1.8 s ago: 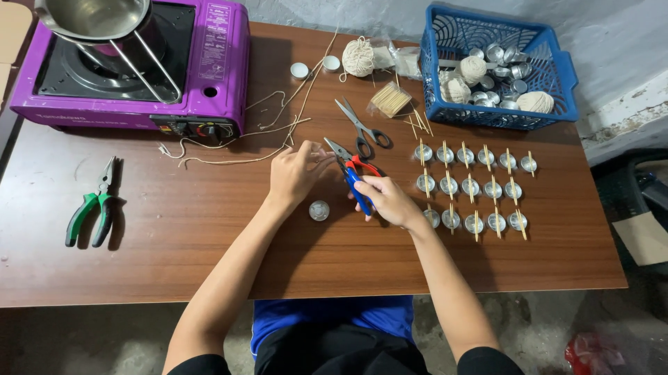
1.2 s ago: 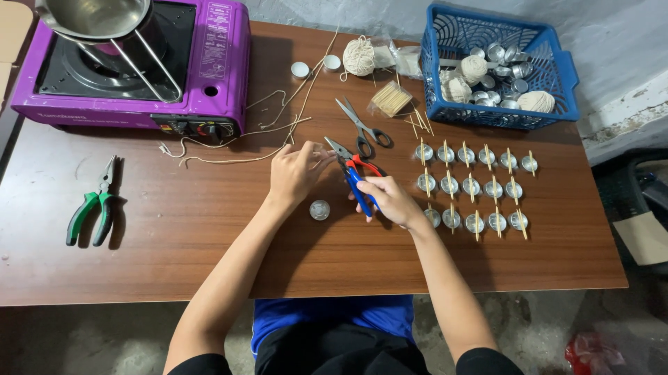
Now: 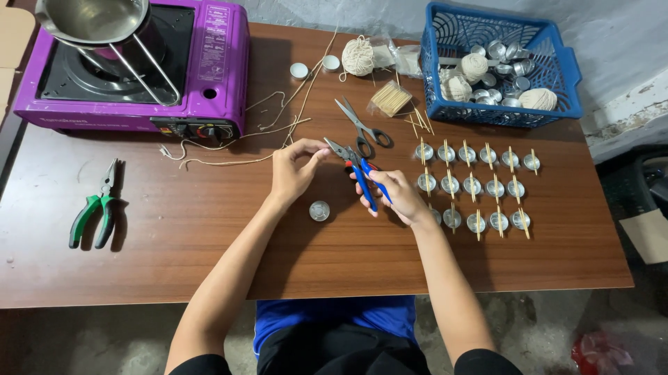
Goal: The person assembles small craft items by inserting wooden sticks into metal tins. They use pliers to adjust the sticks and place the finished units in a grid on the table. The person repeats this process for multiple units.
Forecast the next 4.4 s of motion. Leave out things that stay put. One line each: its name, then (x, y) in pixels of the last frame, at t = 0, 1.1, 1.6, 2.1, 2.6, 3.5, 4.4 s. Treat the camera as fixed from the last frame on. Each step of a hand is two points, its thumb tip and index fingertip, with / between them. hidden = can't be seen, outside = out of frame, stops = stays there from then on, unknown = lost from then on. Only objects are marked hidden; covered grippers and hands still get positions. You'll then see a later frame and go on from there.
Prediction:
blue-handled cutting pliers: (365, 179) (356, 181) (355, 180) (352, 178) (347, 179) (358, 205) (358, 205)
short candle wick with metal tab: (333, 152) (331, 151) (328, 151) (328, 148) (314, 134) (321, 138) (320, 138)
left hand: (333, 151)/(331, 145) (329, 148)/(330, 147) (325, 153)/(327, 149) (325, 151)/(326, 147) (311, 138)/(313, 134) (319, 144)/(319, 136) (318, 144)/(319, 137)
right hand: (367, 170)/(356, 185) (355, 174)/(345, 189) (353, 176)/(349, 194) (353, 171)/(347, 189) (347, 197)/(354, 173) (374, 154)/(376, 150) (380, 108)/(384, 108)

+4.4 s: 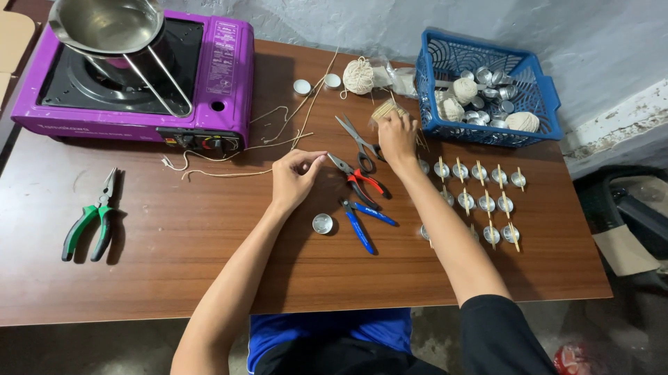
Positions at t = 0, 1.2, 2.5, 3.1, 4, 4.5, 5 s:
pair of thin wooden sticks: hidden hidden (361, 147) (361, 147) (359, 149) (359, 146) (344, 164)
left hand: (325, 159)/(326, 152) (325, 159)/(326, 152) (325, 158)/(325, 152) (324, 158)/(325, 152) (325, 158)/(326, 152) (322, 155)/(320, 151) (340, 162)/(340, 154)
right hand: (380, 125)/(383, 125) (376, 118)/(380, 124) (375, 128)/(373, 122) (380, 118)/(381, 121) (364, 148)/(359, 142) (363, 150)/(366, 146) (349, 168)/(346, 162)

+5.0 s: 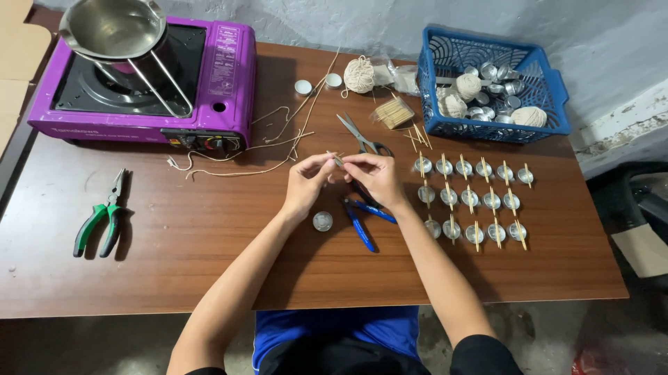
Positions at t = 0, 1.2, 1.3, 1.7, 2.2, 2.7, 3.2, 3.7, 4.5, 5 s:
short candle wick with metal tab: (335, 156) (341, 164) stops
left hand: (337, 160)/(337, 152) (338, 163)/(341, 161) (340, 163)/(344, 163) (343, 167)/(343, 165) (342, 167)/(341, 168) (344, 167)/(343, 169) stops

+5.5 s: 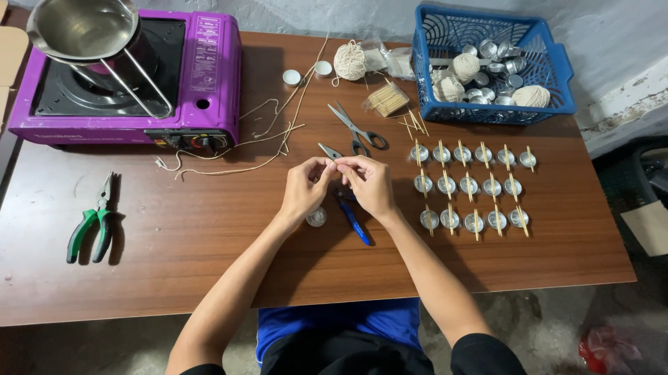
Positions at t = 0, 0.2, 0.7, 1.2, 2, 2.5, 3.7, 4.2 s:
short candle wick with metal tab: (334, 160) (334, 161) (336, 165) (335, 166) (334, 168) (320, 178) (335, 168) (335, 166)
pair of thin wooden sticks: (336, 161) (336, 162) (337, 164) (336, 167) (335, 171) (324, 180) (337, 169) (338, 167)
left hand: (334, 166)/(335, 167) (335, 166)/(336, 167) (338, 172)/(334, 167) (330, 168)/(327, 164) (333, 170)/(330, 166) (325, 176)/(328, 175) (335, 173)/(334, 169) (335, 170)/(331, 165)
right hand: (338, 163)/(334, 161) (339, 163)/(335, 160) (340, 160)/(334, 159) (341, 164)/(336, 162) (336, 172)/(337, 172) (325, 177)/(321, 176) (339, 168)/(338, 162) (341, 168)/(338, 167)

